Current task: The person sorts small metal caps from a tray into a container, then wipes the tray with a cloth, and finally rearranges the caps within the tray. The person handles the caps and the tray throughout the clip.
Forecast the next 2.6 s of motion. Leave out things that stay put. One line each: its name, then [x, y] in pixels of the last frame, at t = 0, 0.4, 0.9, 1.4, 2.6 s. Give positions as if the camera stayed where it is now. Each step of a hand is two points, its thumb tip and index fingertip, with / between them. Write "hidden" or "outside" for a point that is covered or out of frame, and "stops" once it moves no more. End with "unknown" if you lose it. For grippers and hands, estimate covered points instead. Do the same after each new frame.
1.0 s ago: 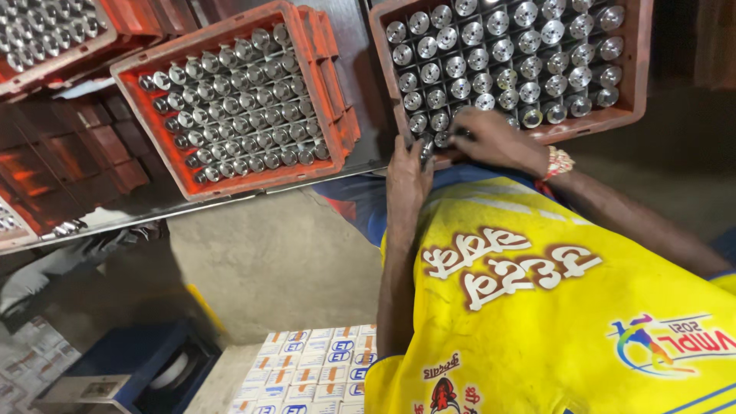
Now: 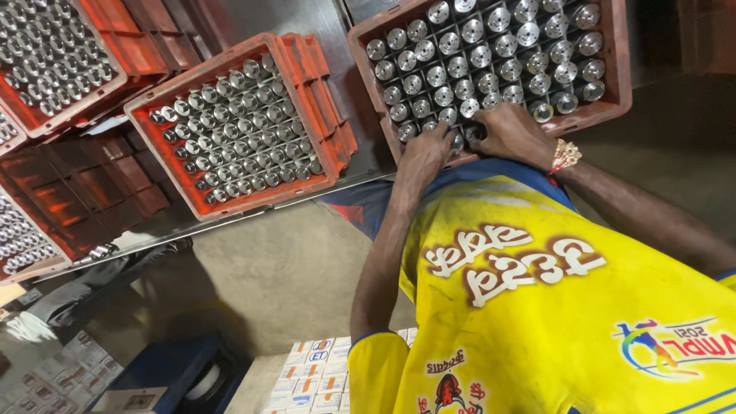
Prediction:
small shiny metal cap: [457, 141] [447, 146] [454, 141] [476, 140] [484, 134]
small shiny metal cap: [474, 133] [495, 137] [484, 137] [520, 121] [532, 125]
left hand: [451, 143]/[448, 136] [438, 152]/[434, 138] [458, 152]/[450, 127] [470, 146]/[468, 130] [491, 142]/[485, 118]
right hand: [475, 142]/[482, 128] [508, 141]/[508, 127] [478, 144]/[485, 124] [508, 124]/[521, 113] [527, 132]/[542, 108]

